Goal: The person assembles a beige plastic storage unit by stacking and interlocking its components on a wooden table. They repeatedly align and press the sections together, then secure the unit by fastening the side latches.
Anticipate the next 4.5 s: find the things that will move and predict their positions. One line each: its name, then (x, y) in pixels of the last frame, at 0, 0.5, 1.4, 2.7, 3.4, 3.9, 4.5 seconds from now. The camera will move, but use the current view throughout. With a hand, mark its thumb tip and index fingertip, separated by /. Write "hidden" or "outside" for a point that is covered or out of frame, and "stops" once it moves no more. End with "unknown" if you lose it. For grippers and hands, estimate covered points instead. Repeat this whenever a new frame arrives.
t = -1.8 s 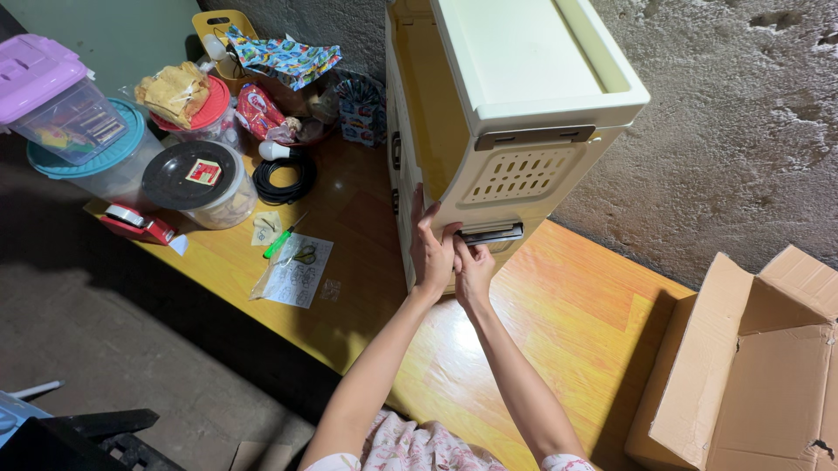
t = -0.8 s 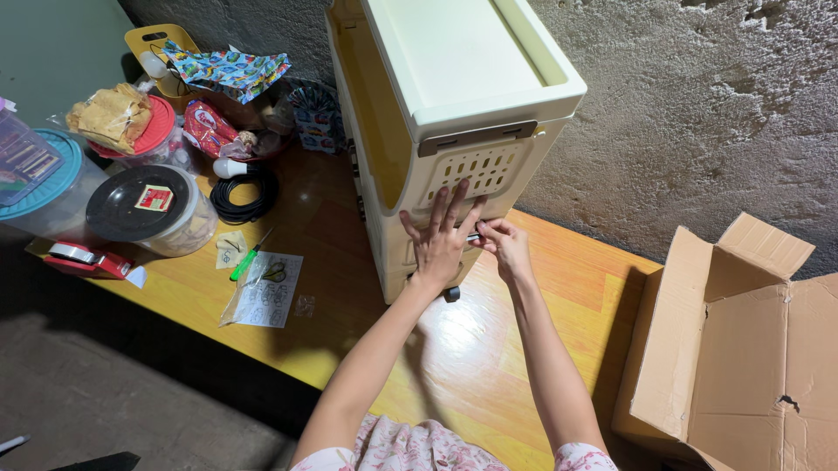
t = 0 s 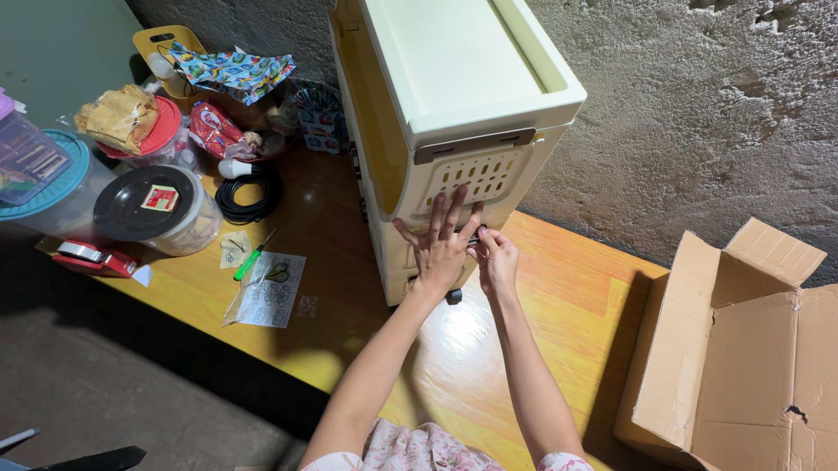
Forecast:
left hand: (468, 228)/(479, 205) (468, 234)/(478, 204) (464, 229)/(477, 202) (478, 227)/(476, 205) (467, 226)/(475, 204) (465, 226)/(475, 203) (455, 248)/(450, 224)

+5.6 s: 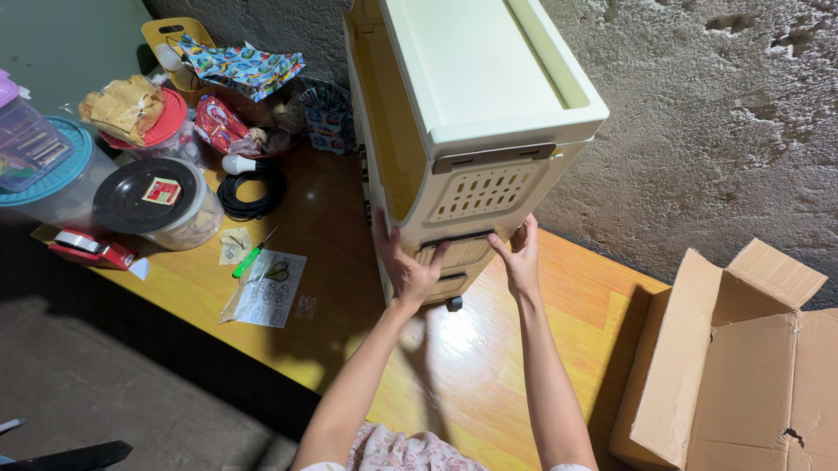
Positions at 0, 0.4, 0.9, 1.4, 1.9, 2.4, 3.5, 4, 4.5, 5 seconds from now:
left hand: (450, 242)/(395, 227) (446, 240)/(393, 227) (437, 243)/(392, 228) (440, 237)/(391, 223) (448, 240)/(385, 217) (445, 242)/(385, 217) (439, 243)/(383, 218) (441, 241)/(384, 217) (441, 242)/(384, 217) (463, 192)/(441, 164)
right hand: (487, 238)/(515, 206) (485, 234)/(513, 208) (491, 236)/(512, 208) (491, 229)/(516, 206) (489, 228)/(513, 205) (495, 228)/(514, 200) (491, 231)/(512, 202) (490, 229)/(514, 201) (485, 232)/(513, 203) (540, 193)/(563, 176)

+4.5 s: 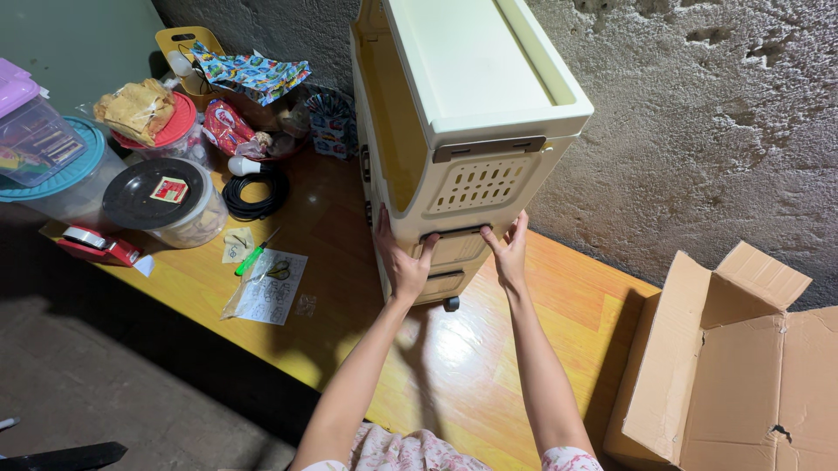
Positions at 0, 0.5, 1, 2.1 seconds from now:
dark brown side latch: (488, 148) (488, 148) (498, 152) (496, 168)
left hand: (440, 237)/(385, 211) (461, 184)/(440, 155) (475, 161)/(470, 140) (480, 182)/(464, 152)
right hand: (482, 229)/(509, 202) (534, 189)/(555, 172) (532, 154)/(542, 134) (538, 174)/(544, 169)

